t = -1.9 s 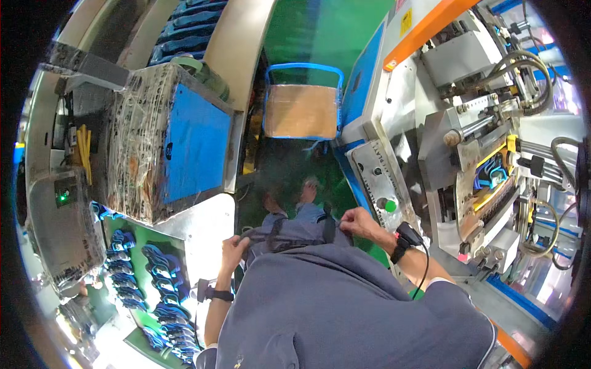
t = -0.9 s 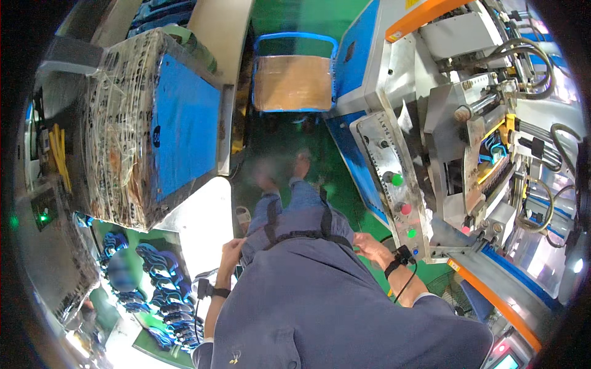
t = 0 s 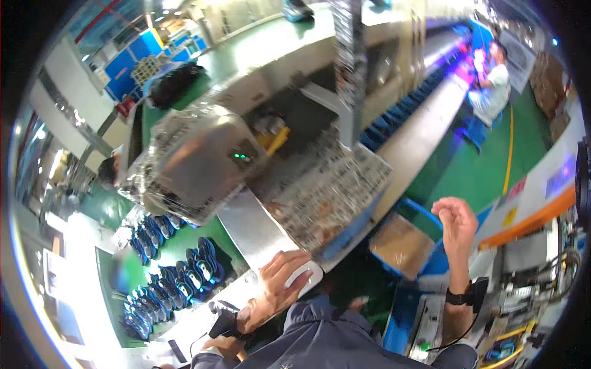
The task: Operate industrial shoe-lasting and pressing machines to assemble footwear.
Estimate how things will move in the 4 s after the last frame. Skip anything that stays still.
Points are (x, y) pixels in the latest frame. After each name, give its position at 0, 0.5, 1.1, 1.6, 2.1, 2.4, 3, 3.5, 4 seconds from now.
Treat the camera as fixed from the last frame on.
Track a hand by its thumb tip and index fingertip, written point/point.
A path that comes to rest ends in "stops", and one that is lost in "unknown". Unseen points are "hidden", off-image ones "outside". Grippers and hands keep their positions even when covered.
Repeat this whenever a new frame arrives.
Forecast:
black and blue sneaker: (503, 350) (503, 350) (503, 350) (503, 350) (503, 350) (503, 350) (505, 338) (492, 298) (382, 314)
black and blue sneaker: (174, 85) (174, 85) (164, 77) (419, 190) (479, 364) outside hidden (498, 343) (503, 344)
left hand: (310, 273)/(309, 258) (342, 225)/(337, 204) (337, 226)/(335, 207) (294, 185)/(348, 180) outside/(480, 351) (495, 361)/(495, 352) (505, 329)/(504, 328) (474, 298)/(473, 295) (367, 320)/(365, 313)
right hand: (443, 207)/(442, 203) (189, 71)/(158, 74) (165, 86)/(156, 68) (481, 102)/(481, 102) outside outside unknown

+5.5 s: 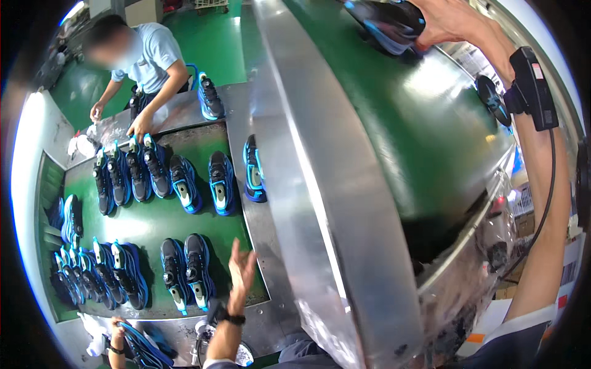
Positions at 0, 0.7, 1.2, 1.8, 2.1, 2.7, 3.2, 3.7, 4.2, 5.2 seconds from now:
black and blue sneaker: (386, 24) hidden outside hidden hidden outside outside outside hidden hidden
black and blue sneaker: hidden hidden hidden outside outside outside outside (252, 359) (202, 304) (194, 316)
black and blue sneaker: (492, 100) (492, 100) (492, 100) (492, 100) (492, 100) (492, 100) (492, 100) (492, 100) (468, 107) (487, 164)
left hand: (257, 255)/(237, 240) outside/(453, 334) outside outside outside outside outside (240, 356)/(232, 350) (212, 312)/(201, 312) (233, 330)/(215, 323)
right hand: (410, 34)/(397, 10) (527, 332)/(541, 304) outside unknown

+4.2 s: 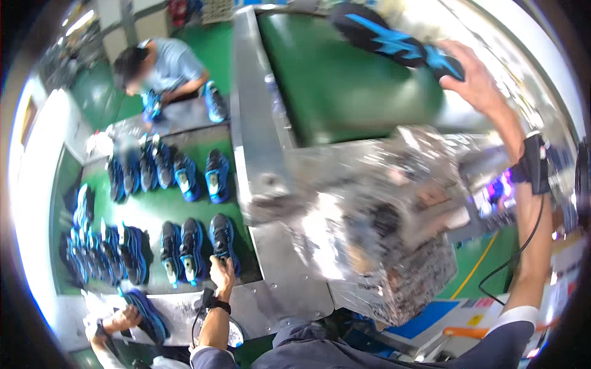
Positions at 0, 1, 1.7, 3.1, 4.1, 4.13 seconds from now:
black and blue sneaker: (223, 244) (212, 256) stops
black and blue sneaker: (397, 43) (411, 61) (488, 331) outside outside outside
black and blue sneaker: hidden hidden hidden outside (314, 364) (304, 355)
left hand: (229, 259)/(219, 259) (248, 271)/(232, 264) (474, 327)/(474, 318) outside outside/(298, 368) (289, 365)/(287, 361)
right hand: (448, 77)/(442, 42) (422, 63)/(423, 24) (496, 329)/(518, 324) outside outside outside

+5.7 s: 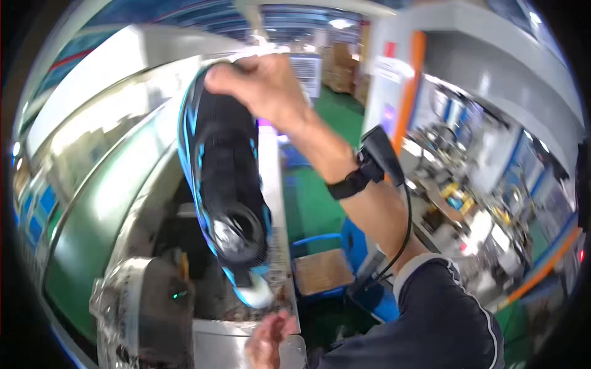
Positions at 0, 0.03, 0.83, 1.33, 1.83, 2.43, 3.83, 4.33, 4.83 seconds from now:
black and blue sneaker: (224, 180) (255, 197) (477, 269) (515, 287) (504, 252) (465, 240) hidden hidden hidden
black and blue sneaker: hidden hidden (519, 244) (486, 237) (480, 246) (419, 288) outside stops
left hand: (265, 338)/(271, 317) (264, 330)/(275, 308) (488, 275)/(477, 262) (484, 250)/(478, 244) (470, 249)/(469, 250) (416, 308)/(407, 308) outside (360, 355)/(329, 359) (335, 335)/(323, 332)
right hand: (212, 82)/(220, 89) (237, 104)/(242, 111) (488, 280)/(493, 271) (520, 290)/(525, 288) (513, 243)/(517, 243) (470, 238)/(476, 231) (380, 267)/(377, 260) (286, 246)/(282, 241) (267, 260)/(260, 250)

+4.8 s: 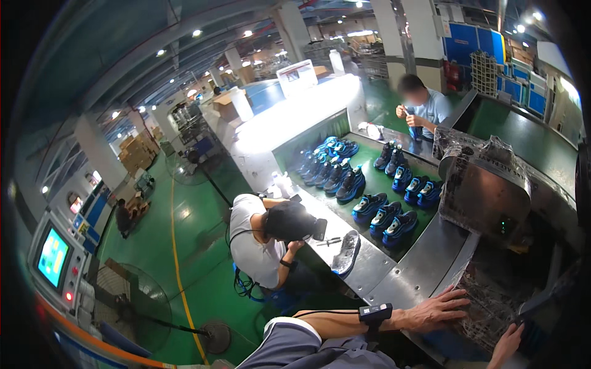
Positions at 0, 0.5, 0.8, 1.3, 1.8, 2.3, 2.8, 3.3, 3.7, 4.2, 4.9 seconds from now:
left hand: (444, 326)/(467, 311) (446, 325)/(466, 311) (446, 325)/(466, 312) (445, 326)/(464, 311) (446, 327)/(467, 311) (446, 325)/(466, 310) (446, 326)/(466, 312) (445, 327)/(467, 310) (442, 327)/(463, 311) (435, 323)/(459, 308) (525, 125)/(513, 88)
right hand: (517, 325)/(524, 324) (512, 321)/(519, 322) (515, 320)/(520, 324) (515, 318)/(520, 320) (517, 323)/(525, 320) (517, 323)/(525, 320) (517, 324)/(525, 322) (516, 324)/(525, 322) (514, 324)/(524, 320) (507, 322)/(519, 319) (504, 333)/(519, 329)

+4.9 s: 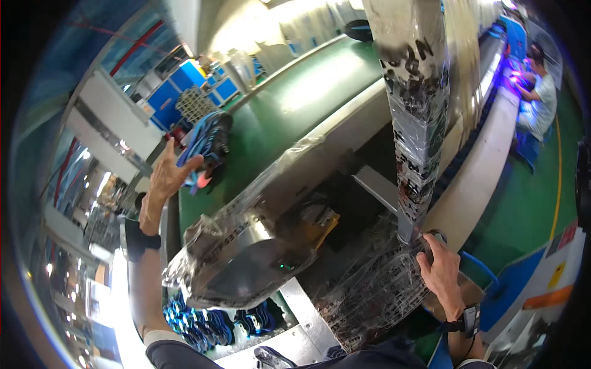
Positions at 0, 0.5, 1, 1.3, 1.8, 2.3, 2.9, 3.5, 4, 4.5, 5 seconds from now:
black and blue sneaker: (205, 148) (217, 156) (218, 169) (233, 124) (397, 313) (403, 287) (384, 268) hidden hidden hidden hidden
left hand: (202, 159)/(171, 138) (211, 151)/(189, 124) (214, 180)/(184, 143) (206, 159)/(164, 107) (342, 296)/(361, 278) (371, 315)/(368, 296) (363, 316)/(364, 298) unknown
right hand: (422, 255)/(429, 234) (417, 252)/(427, 232) (410, 258)/(421, 235) (413, 257)/(424, 235) (403, 342)/(419, 302) (425, 306)/(434, 257) (400, 284)/(416, 263) unknown

